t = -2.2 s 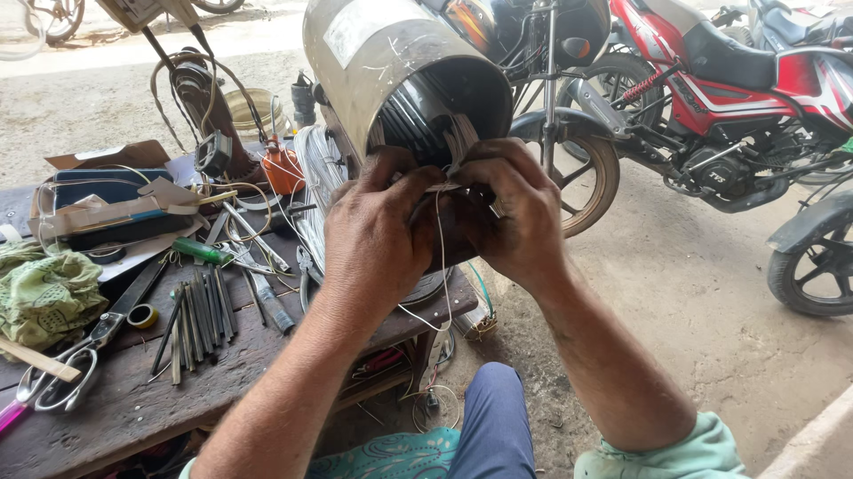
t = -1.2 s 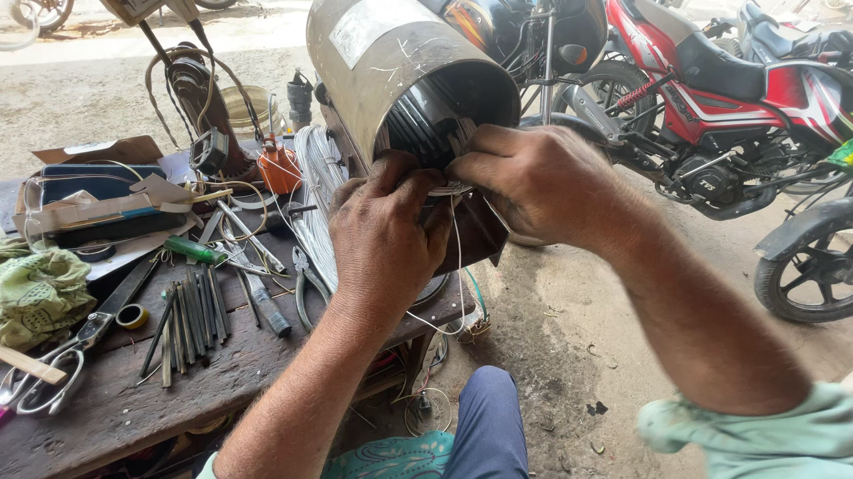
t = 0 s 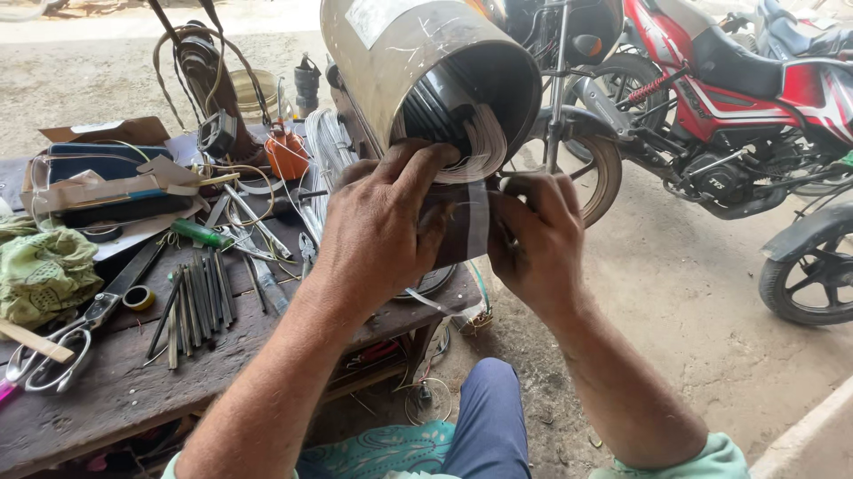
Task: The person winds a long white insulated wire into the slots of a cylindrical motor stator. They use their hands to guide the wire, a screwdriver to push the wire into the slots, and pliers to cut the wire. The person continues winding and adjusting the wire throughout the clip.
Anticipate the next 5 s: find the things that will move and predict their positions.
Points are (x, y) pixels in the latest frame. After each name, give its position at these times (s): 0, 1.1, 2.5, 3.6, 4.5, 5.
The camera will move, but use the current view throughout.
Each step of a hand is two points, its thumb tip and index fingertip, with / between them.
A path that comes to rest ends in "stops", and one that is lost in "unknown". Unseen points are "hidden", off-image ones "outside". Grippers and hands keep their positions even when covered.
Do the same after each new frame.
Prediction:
cylindrical motor stator: (429, 69) (429, 69) (439, 81) (426, 57) (438, 109) (438, 109)
white wire winding: (467, 162) (449, 179) (454, 176) (444, 170) (473, 157) (473, 157)
left hand: (443, 209)/(447, 150) (415, 198)/(409, 185) (438, 199)/(324, 84) (442, 182)/(364, 84) (321, 252)/(307, 232) (309, 328)/(328, 303)
right hand: (489, 221)/(494, 203) (457, 183)/(457, 155) (477, 154)/(476, 138) (476, 183)/(466, 159) (332, 333)/(343, 316) (340, 299)/(342, 283)

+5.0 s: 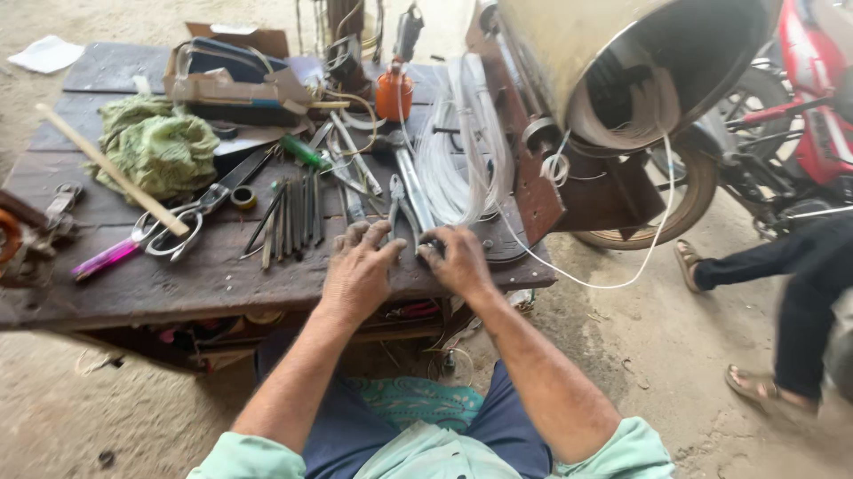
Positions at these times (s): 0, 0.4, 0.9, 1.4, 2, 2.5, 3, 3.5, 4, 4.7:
cylindrical motor stator: (637, 56) (637, 56) (637, 56) (637, 56) (624, 17) (620, 10) (625, 9) (630, 6) (634, 4) (648, 42)
dark-handled pliers: (400, 209) (396, 203) (430, 267) (498, 311) (756, 117) (716, 96) (723, 88) (747, 112) (795, 284) (461, 296)
white insulation sheet: hidden hidden hidden hidden hidden hidden hidden hidden (664, 164) (416, 254)
left hand: (376, 264)/(399, 246) (355, 237)/(383, 226) (395, 331)/(424, 318) (458, 367)/(484, 351) (578, 137)/outside (588, 153)/outside (588, 145)/outside (602, 137)/outside (592, 153)/outside (456, 155)/(453, 91)
right hand: (410, 245)/(415, 231) (403, 238)/(414, 211) (458, 247)/(423, 283) (490, 324)/(476, 318) (754, 159)/(784, 152) (726, 117)/(746, 117) (717, 112)/(727, 102) (765, 141)/(788, 149) (801, 349)/(823, 318) (454, 312)/(454, 318)

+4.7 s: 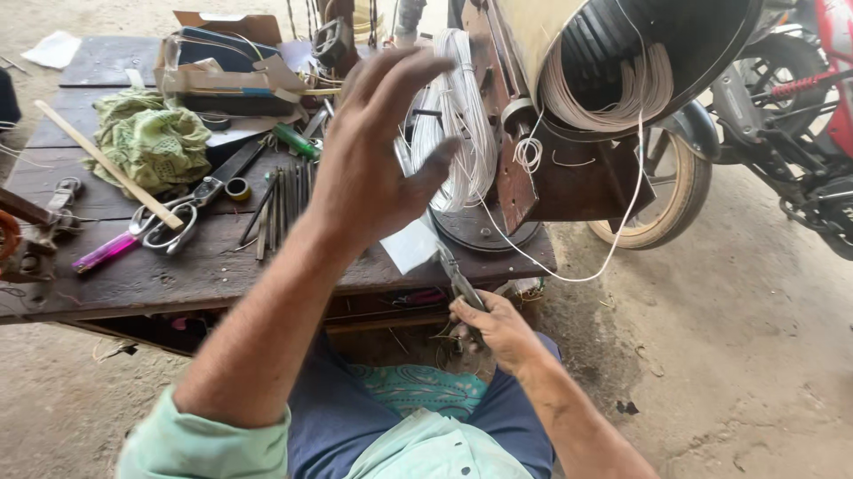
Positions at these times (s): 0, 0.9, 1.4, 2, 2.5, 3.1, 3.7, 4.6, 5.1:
cylindrical motor stator: (620, 51) (620, 51) (620, 51) outside outside (572, 2) outside outside outside
brown metal swivel stand: (566, 176) (566, 176) (566, 176) (518, 94) (480, 126) (537, 152) (560, 147) (590, 168) (590, 168)
loose coil of white wire: (456, 133) (456, 133) (456, 133) (452, 159) (564, 160) (630, 150) hidden hidden hidden
dark-handled pliers: (461, 286) (835, 220) (680, 83) (826, 139) outside (727, 101) (717, 86) (686, 73) (783, 303)
white insulation sheet: (411, 245) (398, 204) stops
white insulation sheet: hidden hidden hidden hidden (628, 27) (628, 27) (628, 27) (655, 134) (668, 183)
left hand: (448, 140)/(440, 71) (421, 148)/(398, 96) (509, 167)/(552, 0) (647, 206)/(699, 108) (486, 167)/(465, 153) (587, 259)/(570, 226) (625, 249)/(619, 224) (591, 64)/outside (578, 100)/outside
right hand: (457, 302)/(457, 308) (751, 258)/(768, 252) (722, 112)/(754, 107) outside outside (716, 165)/(794, 139) (716, 149)/(760, 118) (733, 84)/(739, 78) (787, 350)/(820, 331)

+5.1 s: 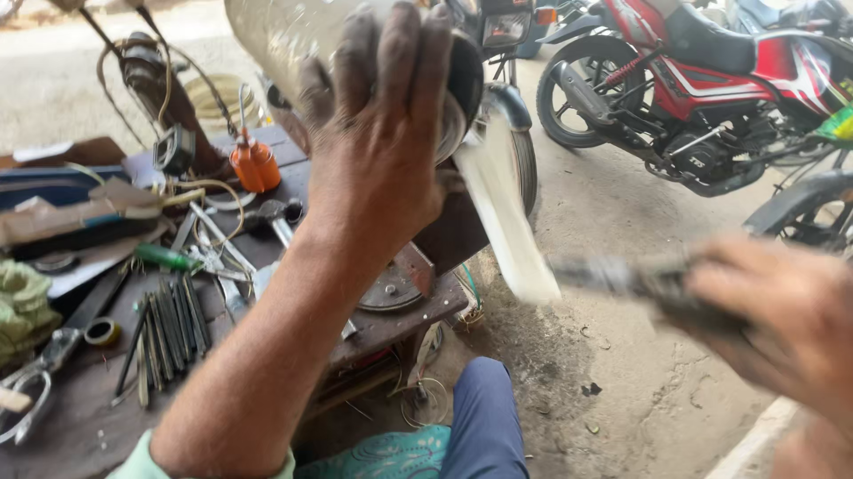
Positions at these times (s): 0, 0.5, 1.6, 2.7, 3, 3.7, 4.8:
cylindrical motor stator: (353, 56) (427, 103) (393, 72) (367, 69) (372, 101) (381, 63) (381, 63)
brown metal swivel stand: (446, 233) (446, 233) (446, 233) (424, 227) (343, 255) (424, 241) (424, 241)
white wire winding: (363, 178) (363, 178) (363, 178) (415, 167) (343, 182) hidden (447, 153)
dark-handled pliers: (646, 283) (437, 361) (290, 322) stops
white insulation sheet: (507, 220) (362, 311) (273, 295) stops
left hand: (418, 157)/(435, 23) (380, 135)/(355, 76) (293, 347)/(274, 327) (460, 262)/(409, 153) (334, 248)/(345, 149) (179, 161)/(164, 161) (302, 274)/(290, 246)
right hand: (662, 326)/(679, 300) (443, 388)/(457, 387) (321, 381)/(325, 353) (449, 168)/(439, 150) (375, 178)/(388, 154) (578, 148)/(573, 143) (424, 285)/(462, 232)

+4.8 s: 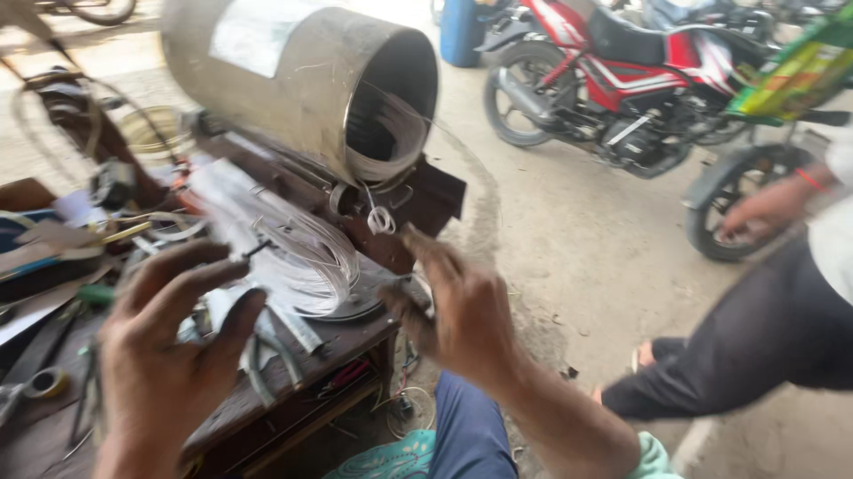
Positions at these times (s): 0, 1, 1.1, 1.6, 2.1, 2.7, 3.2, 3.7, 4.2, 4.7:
white wire winding: (389, 157) (354, 186) (358, 184) (351, 185) (370, 171) (378, 158) (389, 161) (382, 159) (368, 162) (344, 186)
left hand: (258, 292)/(242, 265) (380, 240)/(349, 212) (385, 246)/(363, 224) (430, 269)/(423, 241) (403, 241)/(382, 206) (382, 211)/(377, 167) (400, 208)/(391, 184) (408, 218)/(402, 190) (412, 225)/(407, 192) (318, 272)/(293, 249)
right hand: (383, 287)/(414, 231) (378, 198)/(384, 153) (395, 183)/(417, 147) (424, 196)/(389, 160) (421, 179)/(407, 160) (446, 165)/(418, 131) (459, 160)/(439, 140) (481, 143)/(458, 133) (468, 147)/(456, 138) (549, 193)/(539, 166)

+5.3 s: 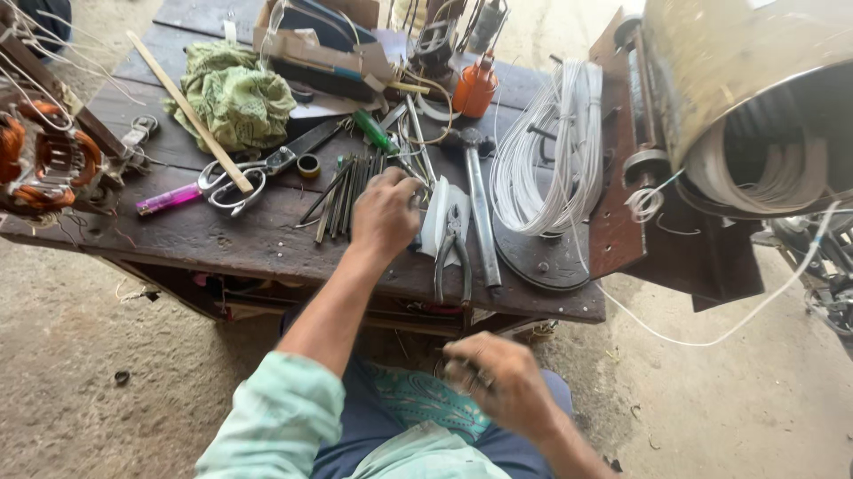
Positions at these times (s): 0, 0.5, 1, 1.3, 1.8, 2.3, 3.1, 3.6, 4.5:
white wire winding: (760, 189) (760, 189) (760, 189) (760, 189) (781, 163) (769, 169) (750, 161) (756, 167) (762, 182)
green-handled screwdriver: (376, 133) (439, 231) (562, 419) outside outside (841, 291) (830, 295) (817, 309) outside
left hand: (413, 199)/(417, 187) (397, 135)/(411, 131) (482, 298)/(513, 283) (623, 285)/(638, 249) (723, 223)/(790, 177) (721, 223)/(750, 196) (719, 215)/(741, 192) (700, 224)/(750, 191) (726, 260)/(763, 228)
right hand: (451, 370)/(452, 353) (514, 403)/(511, 391) (513, 410)/(537, 311) (699, 439)/(779, 409) outside (782, 212)/(823, 207) (773, 208)/(808, 198) (741, 233)/(786, 214) outside

